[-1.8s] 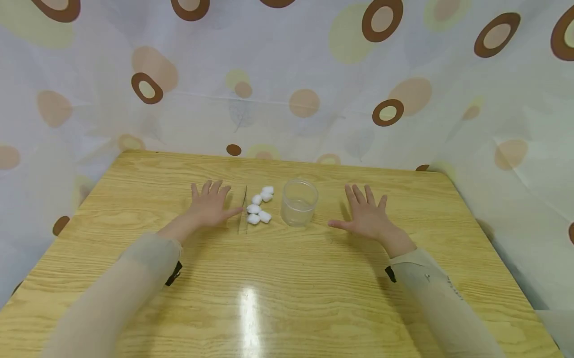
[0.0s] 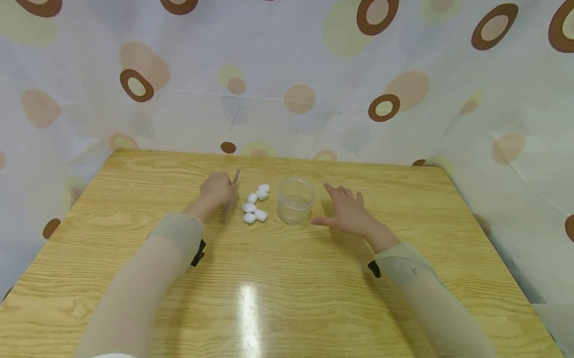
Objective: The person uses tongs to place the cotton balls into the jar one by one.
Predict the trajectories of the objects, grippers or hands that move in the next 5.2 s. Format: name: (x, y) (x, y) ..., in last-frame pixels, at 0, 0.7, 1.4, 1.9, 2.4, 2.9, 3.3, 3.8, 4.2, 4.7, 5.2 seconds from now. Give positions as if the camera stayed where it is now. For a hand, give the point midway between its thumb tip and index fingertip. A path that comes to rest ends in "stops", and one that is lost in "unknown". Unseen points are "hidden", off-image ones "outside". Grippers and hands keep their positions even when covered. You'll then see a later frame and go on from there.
metal tweezers: (231, 194) (228, 195) (228, 191) (228, 186) (228, 175) (228, 171) (231, 166) (245, 166) (248, 170) (248, 172) (244, 166)
left hand: (243, 191) (237, 181) (235, 178) (235, 175) (234, 169) (235, 166) (238, 162) (253, 162) (257, 167) (255, 168) (252, 163)
right hand: (323, 201) (306, 194) stops

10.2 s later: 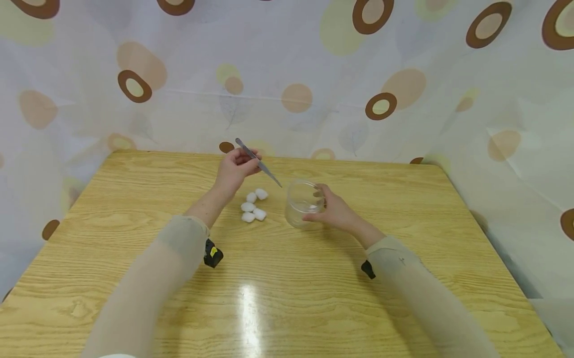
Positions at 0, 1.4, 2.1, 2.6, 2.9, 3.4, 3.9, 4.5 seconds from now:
metal tweezers: (259, 163) (251, 175) (244, 171) (242, 175) (242, 178) (239, 177) (230, 167) (232, 161)
white cotton ball: (251, 197) (251, 197) (251, 197) (251, 197) (251, 197) (250, 195) (249, 186) (254, 178)
left hand: (267, 157) (259, 170) (254, 166) (251, 172) (253, 175) (248, 174) (239, 165) (239, 157)

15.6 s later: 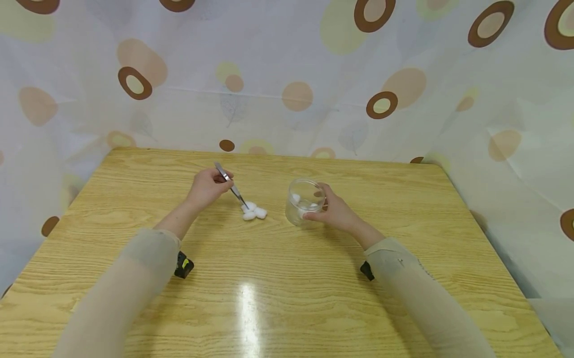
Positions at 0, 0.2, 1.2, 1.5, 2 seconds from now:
metal tweezers: (232, 186) (234, 186) (225, 177) (226, 173) (235, 167)
white cotton ball: (249, 207) (250, 207) (250, 193) (252, 188) (262, 179)
left hand: (241, 180) (244, 181) (233, 171) (234, 168) (240, 162)

